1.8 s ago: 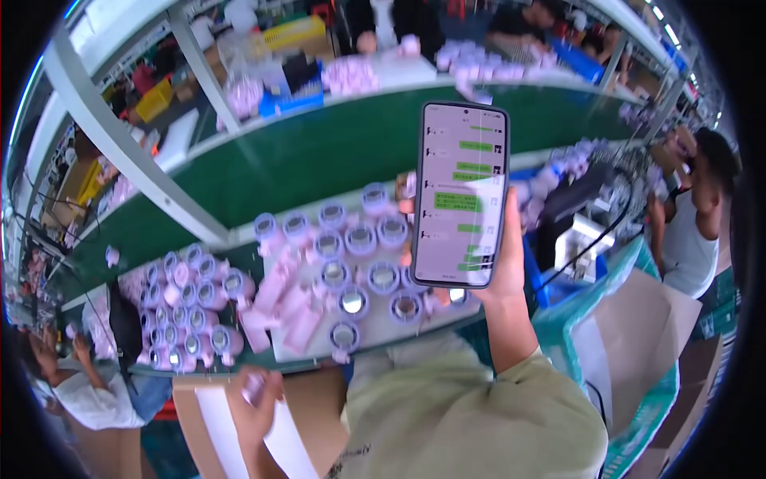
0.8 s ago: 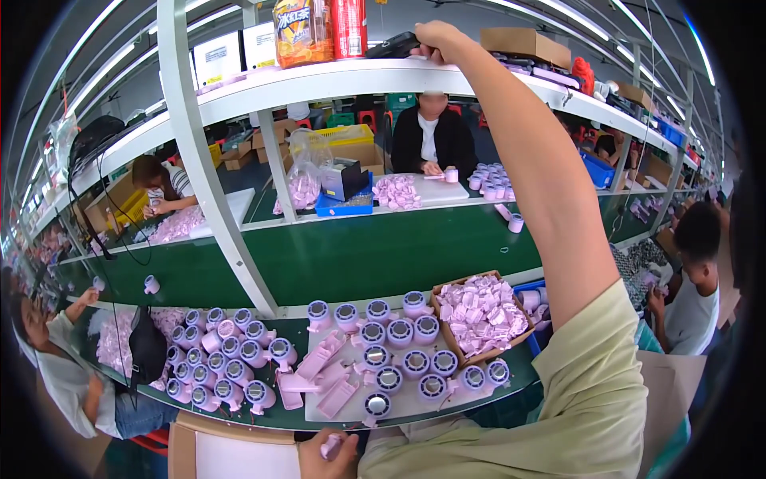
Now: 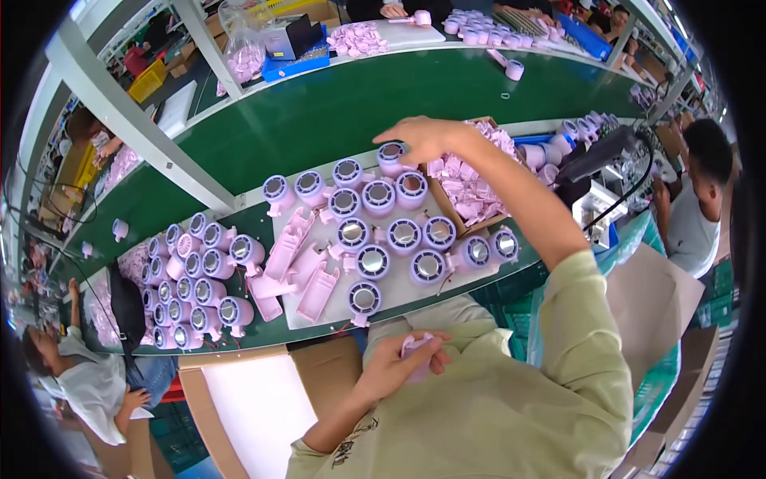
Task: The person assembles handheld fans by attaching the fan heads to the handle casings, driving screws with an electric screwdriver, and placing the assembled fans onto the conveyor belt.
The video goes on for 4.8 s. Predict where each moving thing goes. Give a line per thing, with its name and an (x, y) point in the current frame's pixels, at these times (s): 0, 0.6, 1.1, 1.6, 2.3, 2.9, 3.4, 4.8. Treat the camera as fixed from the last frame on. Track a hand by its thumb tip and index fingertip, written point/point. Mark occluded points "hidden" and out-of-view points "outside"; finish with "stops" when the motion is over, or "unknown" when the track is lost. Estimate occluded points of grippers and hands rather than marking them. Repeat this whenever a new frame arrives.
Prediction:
black electric screwdriver: (596, 154) (596, 154) (596, 154) (596, 154) (596, 154) (596, 154) (596, 154) (656, 231)
purple fan head: (393, 157) (424, 177) (477, 259) (467, 266) (444, 245) (452, 251) (440, 278) (484, 275)
pink handle casing: (416, 357) (432, 310) (468, 319) (471, 325) (465, 308) (467, 318) (473, 317) (470, 340)
small pink plastic cover: hidden hidden hidden hidden (511, 210) (462, 285) (476, 295) (482, 317)
left hand: (434, 342)/(441, 343) (448, 278)/(454, 288) (489, 308)/(489, 306) (487, 323)/(497, 290) (466, 299)/(482, 264) (465, 306)/(474, 280) (471, 295)/(485, 262) (485, 302)/(497, 307)
right hand: (398, 148)/(380, 126) (440, 206)/(445, 154) (492, 295)/(496, 255) (492, 322)/(485, 312) (520, 228)/(520, 213) (488, 306)/(480, 290) (480, 298)/(462, 292) (647, 210)/(647, 211)

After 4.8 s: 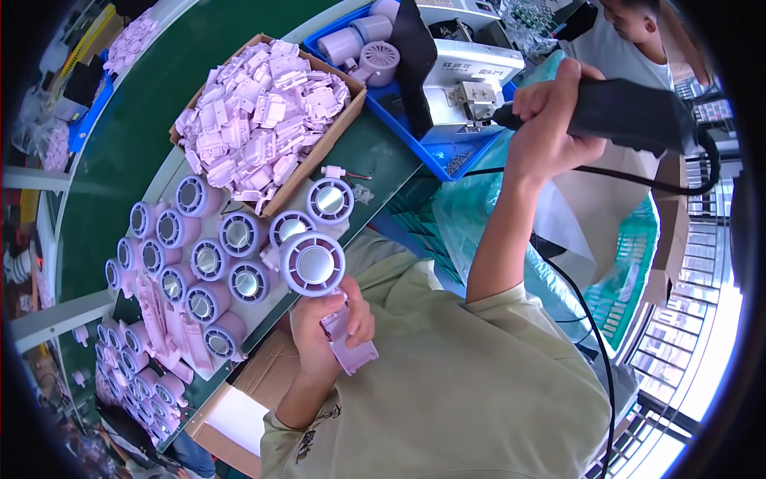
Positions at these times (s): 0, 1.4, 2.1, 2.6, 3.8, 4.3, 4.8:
black electric screwdriver: (604, 114) (479, 323) (487, 310) (604, 158) (677, 205) (679, 211) (680, 194)
blue tray with screw feeder: (443, 86) (443, 86) (443, 86) (443, 86) (432, 71) (427, 63) (426, 56)
purple fan head: (312, 263) (325, 220) (308, 220) (134, 111) (142, 73) stops
pink handle casing: (346, 335) (374, 305) (365, 310) (128, 168) (170, 79) stops
left hand: (329, 299)/(352, 293) (361, 247)/(387, 252) (345, 254)/(372, 254) (143, 126)/(147, 134) (433, 193)/(446, 178) (401, 166)/(405, 160) (393, 151)/(392, 149)
right hand: (566, 62)/(565, 64) (588, 359)/(540, 318) (610, 346)/(578, 291) (527, 153)/(529, 130) (639, 170)/(651, 153) (639, 171)/(651, 152) (626, 157)/(637, 134)

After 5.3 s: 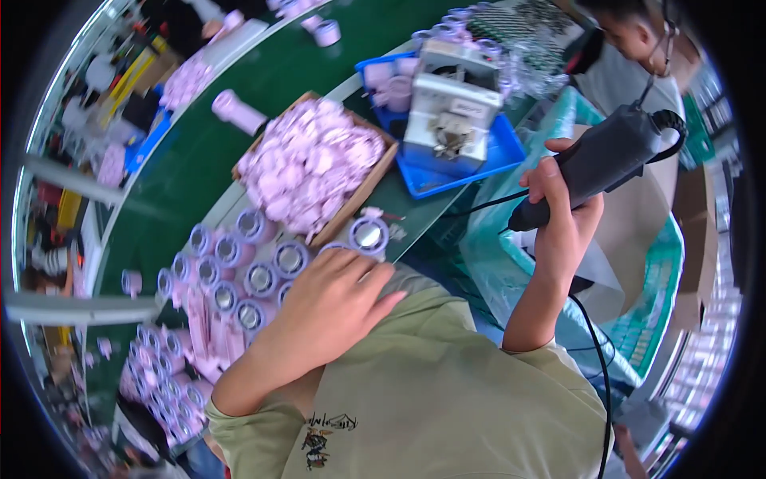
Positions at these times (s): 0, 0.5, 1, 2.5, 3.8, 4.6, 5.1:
black electric screwdriver: (590, 164) (427, 104) (418, 65) stops
purple fan head: (369, 235) (369, 235) (369, 235) (354, 282) (290, 261) (292, 231) (298, 249)
pink handle casing: (231, 346) (231, 346) (238, 349) (343, 339) (336, 312) (340, 278) (347, 299)
small pink plastic cover: hidden hidden hidden hidden (325, 169) (311, 255) (321, 280)
left hand: (396, 297)/(385, 276) (249, 357)/(238, 346) (247, 350)/(240, 352) (359, 316)/(376, 323) (324, 311)/(325, 264) (335, 278)/(323, 236) (344, 294)/(329, 246)
right hand: (542, 162)/(546, 140) (403, 108)/(407, 85) (417, 197)/(439, 160) (394, 291)/(359, 304) (352, 170)/(333, 161) (327, 256)/(318, 234) (338, 285)/(333, 267)

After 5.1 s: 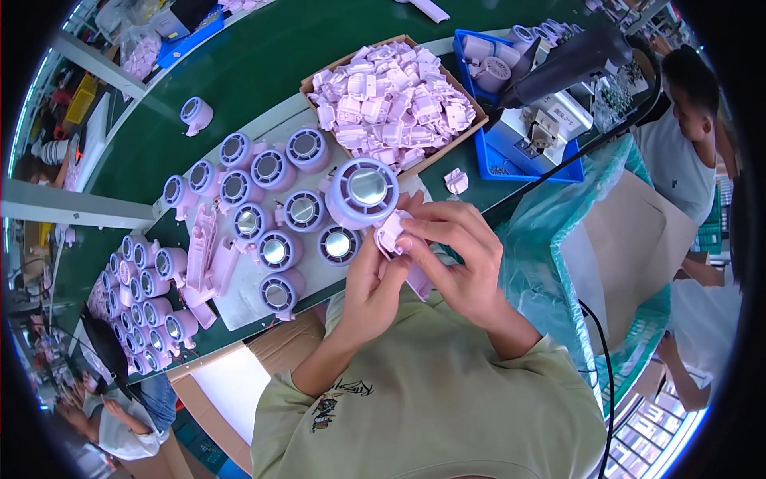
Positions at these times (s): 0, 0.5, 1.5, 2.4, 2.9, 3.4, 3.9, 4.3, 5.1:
black electric screwdriver: (566, 66) (566, 66) (566, 66) (566, 66) (566, 66) (566, 66) (566, 66) (666, 183) (636, 178)
purple fan head: (363, 192) (549, 222) (602, 339) (445, 414) (361, 350) (419, 306) (391, 266) (413, 255) (417, 214)
pink handle casing: (408, 261) (641, 245) (616, 363) (517, 472) (488, 434) (457, 390) (427, 346) (451, 335) (431, 294)
small pink plastic cover: (391, 234) (380, 250) hidden hidden hidden hidden hidden hidden hidden
left hand: (406, 254)/(403, 199) (365, 252)/(395, 213) (366, 261)/(378, 250) (352, 357)/(352, 353) (392, 332)/(384, 329) (425, 335)/(426, 334) (415, 300)/(424, 306) (421, 290)/(428, 299) (436, 247)/(444, 266)
right hand: (407, 244)/(413, 223) (411, 268)/(414, 252) (398, 301)/(396, 287) unknown

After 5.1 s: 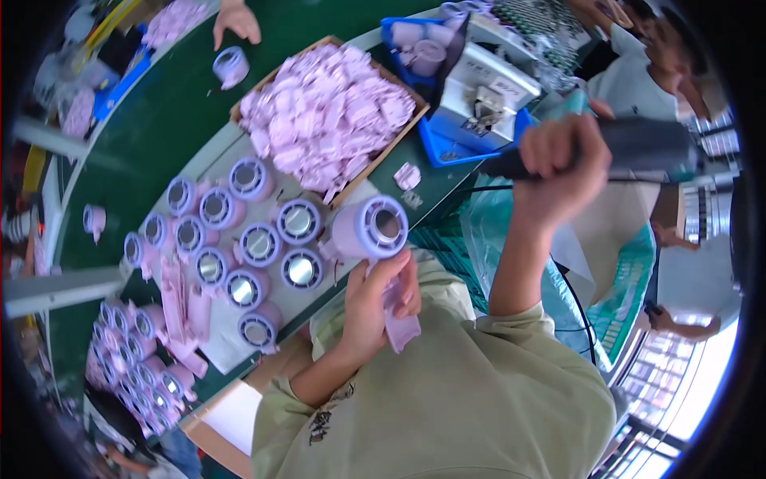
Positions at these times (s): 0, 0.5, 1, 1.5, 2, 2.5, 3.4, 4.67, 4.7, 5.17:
black electric screwdriver: (598, 146) (548, 278) (545, 285) (585, 263) (616, 195) (572, 139) (505, 46) stops
purple fan head: (371, 228) (386, 201) (398, 204) (387, 218) (178, 56) outside stops
pink handle casing: (400, 314) (423, 294) (432, 300) (421, 313) (205, 106) outside stops
purple fan head: (95, 219) (95, 219) (95, 219) (95, 219) (95, 219) (119, 170) (272, 305) (321, 238) (310, 242) (192, 267)
pink handle casing: (172, 296) (172, 296) (172, 296) (172, 296) (172, 296) (172, 296) (172, 296) (347, 314) (340, 315) (253, 334)
left hand: (399, 252)/(412, 269) (409, 236)/(421, 246) (421, 235)/(431, 250) (417, 250)/(429, 261) (208, 72)/(201, 82) (127, 173)/(104, 169) (240, 345)/(234, 319) (326, 285)/(346, 274) (318, 281)/(341, 270) (220, 333)/(255, 287)
right hand: (592, 120)/(583, 96) (607, 286)/(617, 235) (600, 293)/(602, 242) (625, 293)/(625, 241) (577, 190)/(569, 168) (531, 134)/(536, 115) (324, 294)/(303, 206) (383, 216)/(371, 176) (389, 208)/(381, 171) (402, 191)/(406, 177)

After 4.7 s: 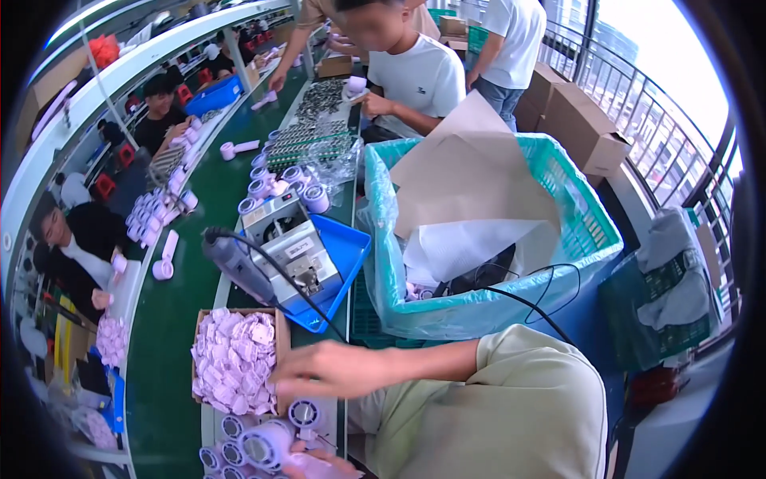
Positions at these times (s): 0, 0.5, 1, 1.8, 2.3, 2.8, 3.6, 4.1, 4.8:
black electric screwdriver: (242, 268) (242, 268) (242, 268) (242, 268) (242, 268) (239, 241) (309, 235) (330, 391) (326, 410)
small pink plastic cover: (311, 353) (311, 354) (297, 375) (316, 457) (325, 459) outside (332, 455) hidden hidden
purple fan head: (266, 445) outside outside (281, 460) (290, 478) outside (289, 435) (285, 411) (288, 413)
pink handle casing: (323, 467) outside (306, 473) (340, 462) (340, 461) outside (350, 461) (351, 437) (352, 441)
left hand: (294, 459)/(308, 443) outside (285, 476)/(266, 451) (327, 458)/(296, 432) (319, 467)/(302, 443) outside/(286, 474) (313, 440)/(328, 435) (305, 415)/(326, 409) (308, 425)/(325, 411)
right hand: (293, 398)/(276, 380) (323, 361)/(317, 351) (309, 371)/(302, 363) (326, 450)/(305, 444) (333, 465)/(345, 471) (229, 278)/(236, 240) (287, 235)/(281, 235) (339, 379)/(285, 377) (339, 411)/(309, 402)

